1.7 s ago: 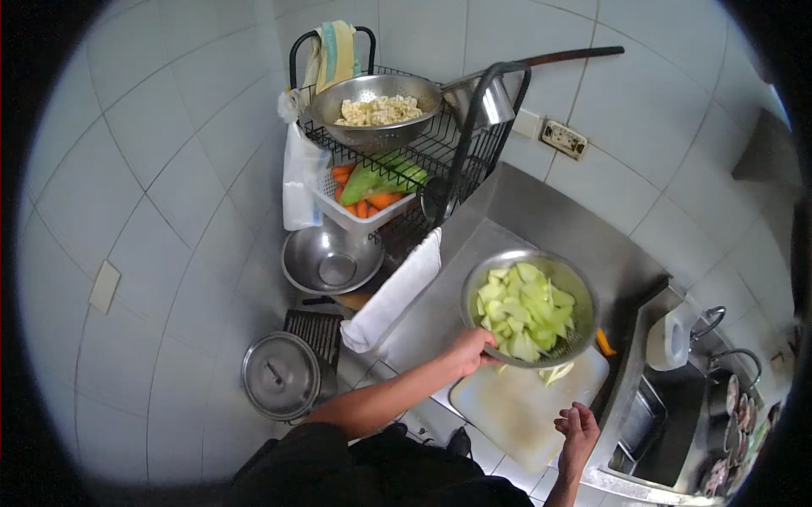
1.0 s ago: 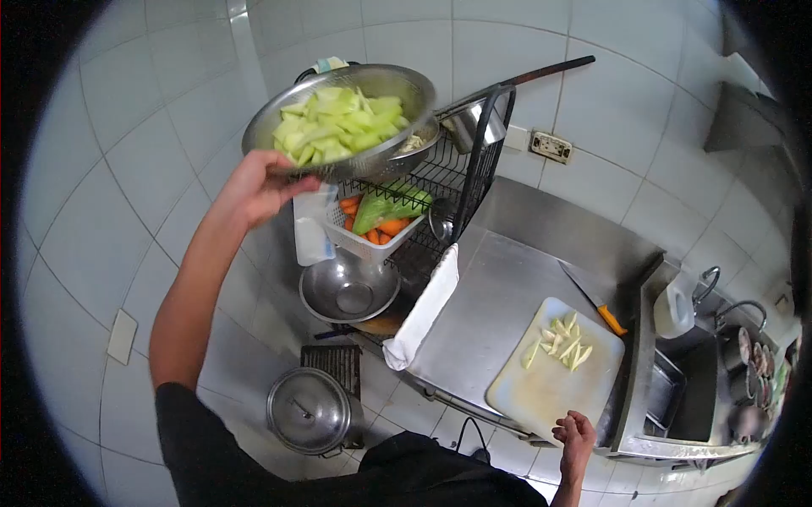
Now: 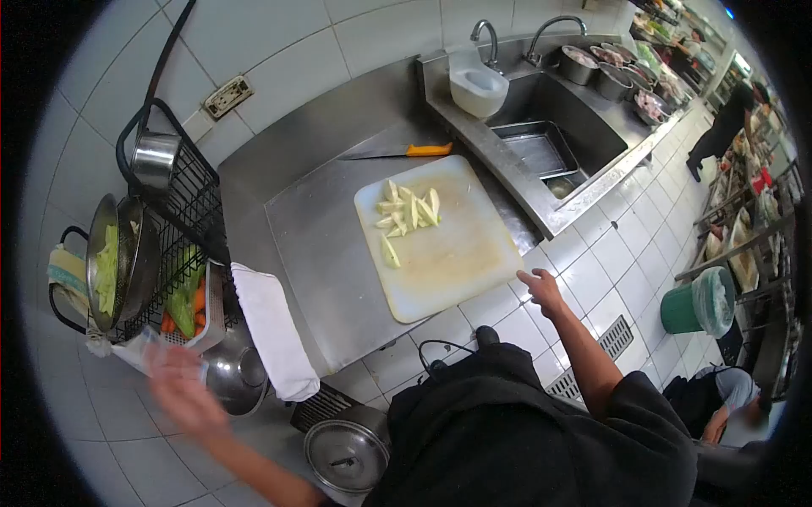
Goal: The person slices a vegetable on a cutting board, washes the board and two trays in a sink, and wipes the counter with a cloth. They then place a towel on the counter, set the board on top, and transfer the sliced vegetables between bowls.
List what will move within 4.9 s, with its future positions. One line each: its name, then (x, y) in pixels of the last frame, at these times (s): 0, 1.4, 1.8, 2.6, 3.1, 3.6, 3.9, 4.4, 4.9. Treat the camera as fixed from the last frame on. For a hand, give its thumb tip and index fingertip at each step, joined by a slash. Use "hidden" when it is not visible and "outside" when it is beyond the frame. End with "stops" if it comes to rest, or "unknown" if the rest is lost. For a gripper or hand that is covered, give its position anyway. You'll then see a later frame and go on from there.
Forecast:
white plastic cutting board: (438, 237) (447, 258) (441, 231) (687, 196) (734, 235) (739, 277) (740, 279) (741, 269) (745, 254)
pile of pale vegetable scraps: (406, 212) (407, 237) (398, 196) (653, 161) (711, 241) (712, 292) stops
left hand: (152, 370)/(158, 344) (408, 340)/(401, 330) (388, 327)/(378, 305) (661, 191)/(657, 177) (722, 205)/(721, 201) (740, 247)/(739, 248) (747, 254)/(743, 255) (754, 257)/(751, 253) (758, 241)/(756, 238)
right hand: (520, 273)/(532, 272) (509, 287)/(496, 266) (523, 271)/(503, 248) (720, 252)/(709, 238) (740, 274)/(735, 270) (741, 304)/(736, 302) (741, 306)/(736, 303) (745, 277)/(744, 274) (748, 273)/(742, 270)

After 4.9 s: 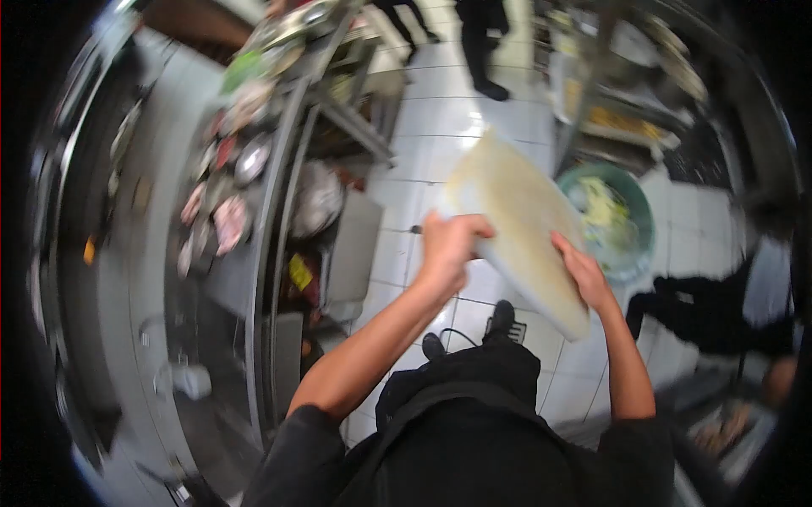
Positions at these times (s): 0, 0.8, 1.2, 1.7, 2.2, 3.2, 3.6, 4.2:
white plastic cutting board: (518, 231) (317, 351) (239, 442) (208, 434) (200, 389) (215, 347) (222, 343) (217, 337)
left hand: (488, 228)/(485, 211) (263, 413)/(256, 391) (238, 487)/(229, 474) (215, 454)/(213, 451) (201, 404)/(201, 403) (218, 380)/(223, 374) (217, 374)/(223, 366) (213, 359)/(219, 354)
right hand: (567, 252)/(559, 236) (410, 305)/(400, 305) (251, 388)/(255, 378) (221, 371)/(231, 364) (201, 352)/(204, 347) (189, 304)/(196, 289) (202, 291)/(214, 280) (210, 305)/(207, 288)

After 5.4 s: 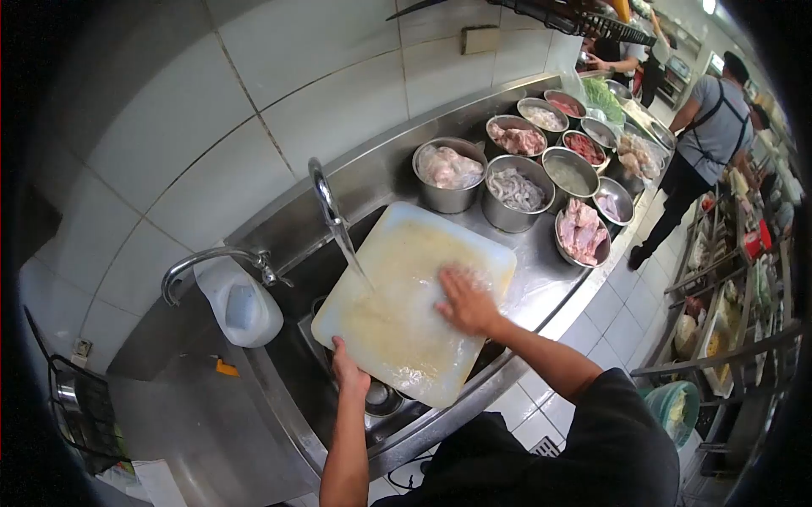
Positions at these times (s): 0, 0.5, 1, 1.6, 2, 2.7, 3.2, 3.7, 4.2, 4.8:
white plastic cutting board: (414, 302) (417, 297) (416, 302) (406, 335) (374, 375) (285, 453) (318, 443) (333, 421) (317, 429) (317, 429)
white towel with red print: (157, 484) (157, 484) (157, 484) (157, 484) (157, 484) (157, 484) (157, 484) (157, 484) (163, 489) (182, 506)
left hand: (336, 336)/(349, 328) (334, 337)/(350, 329) (339, 340)/(353, 333) (347, 366)/(347, 358) (305, 414)/(302, 399) outside (237, 482)/(246, 475) (225, 468)/(220, 461) outside outside
right hand: (438, 305)/(444, 274) (356, 355)/(349, 325) (382, 263)/(396, 236) (358, 246)/(354, 218) (335, 218)/(344, 220) (299, 415)/(301, 412) (337, 417)/(359, 415) (361, 403)/(374, 394) (201, 501)/(204, 489) (186, 493)/(181, 493)

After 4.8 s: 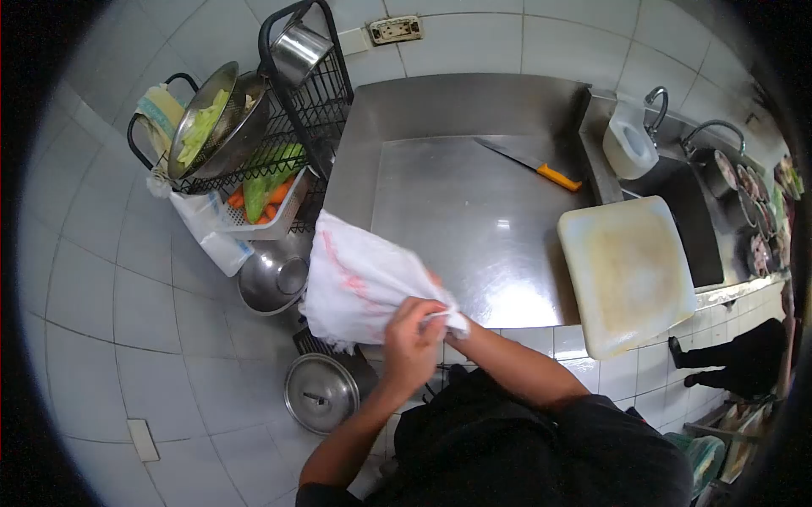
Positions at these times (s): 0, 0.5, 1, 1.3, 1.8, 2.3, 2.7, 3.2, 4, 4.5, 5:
white towel with red print: (368, 285) (511, 238) (452, 181) (424, 199) (432, 336) (368, 389) (414, 293) (432, 246) (449, 277) (442, 288) (450, 281)
left hand: (441, 318)/(442, 309) (464, 246)/(456, 225) (319, 270)/(316, 281) (320, 268)/(317, 278) (320, 272)/(313, 273) (393, 411)/(345, 395) (413, 330)/(397, 325) (406, 241)/(411, 233) (402, 263)/(403, 254) (405, 302)/(403, 295) (403, 301)/(407, 288)
right hand: (417, 265)/(392, 264) (500, 214)/(510, 201) (427, 161)/(426, 148) (396, 199)/(380, 191) (411, 370)/(394, 372) (370, 387)/(351, 365) (411, 285)/(395, 240) (471, 222)/(441, 191) (497, 270)/(495, 259) (493, 302)/(484, 286) (500, 253)/(500, 248)

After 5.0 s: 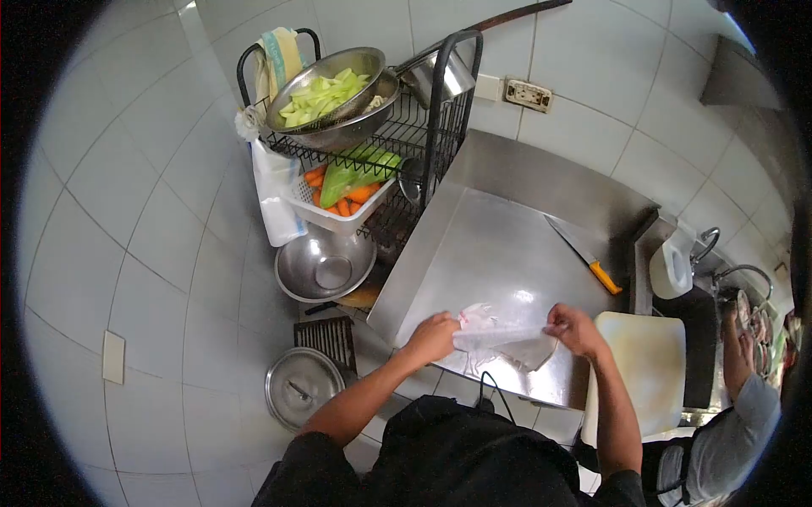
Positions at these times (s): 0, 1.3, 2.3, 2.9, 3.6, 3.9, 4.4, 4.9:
white plastic cutting board: (638, 376) (638, 376) (642, 369) (635, 374) (591, 374) (558, 335) (550, 324) (610, 312)
white towel with red print: (500, 338) (523, 315) (529, 326) (536, 331) (573, 284) stops
left hand: (450, 341)/(458, 330) (510, 355)/(521, 339) (581, 356)/(590, 330) (587, 333)/(573, 305) (531, 371)/(523, 361) (487, 358)/(480, 349) (490, 306)/(485, 301) (623, 264)/(619, 251)
right hand: (551, 329)/(553, 325) (563, 422)/(562, 427) (630, 425)/(622, 418) (629, 426)/(622, 418) (609, 430)/(601, 432) (601, 367)/(594, 377) (584, 373)/(573, 382) (604, 378)/(586, 365)

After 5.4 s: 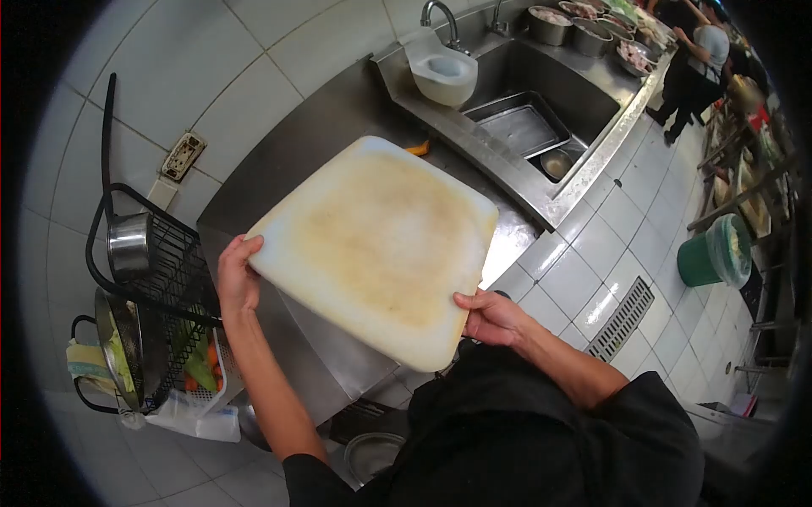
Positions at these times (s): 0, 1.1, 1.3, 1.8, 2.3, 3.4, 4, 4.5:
white plastic cutting board: (378, 250) (433, 254) stops
chrome gooseneck faucet: (497, 10) (497, 10) (497, 10) (497, 10) outside outside stops
rectangular metal tray: (520, 127) (520, 127) (520, 127) (520, 127) (520, 127) (520, 127) (515, 127) (553, 64)
left hand: (257, 236)/(260, 234) (339, 317)/(377, 305) (362, 318)/(362, 318) (362, 317)/(359, 316) (492, 162)/(487, 163) (551, 65)/(550, 66) (550, 139)/(545, 139) (549, 124)/(533, 134)
right hand: (457, 294)/(439, 282) (416, 327)/(411, 323) (421, 335)/(418, 334) (508, 142)/(506, 131) outside (540, 119)/(543, 116) (560, 130)/(563, 131) (569, 63)/(573, 63)

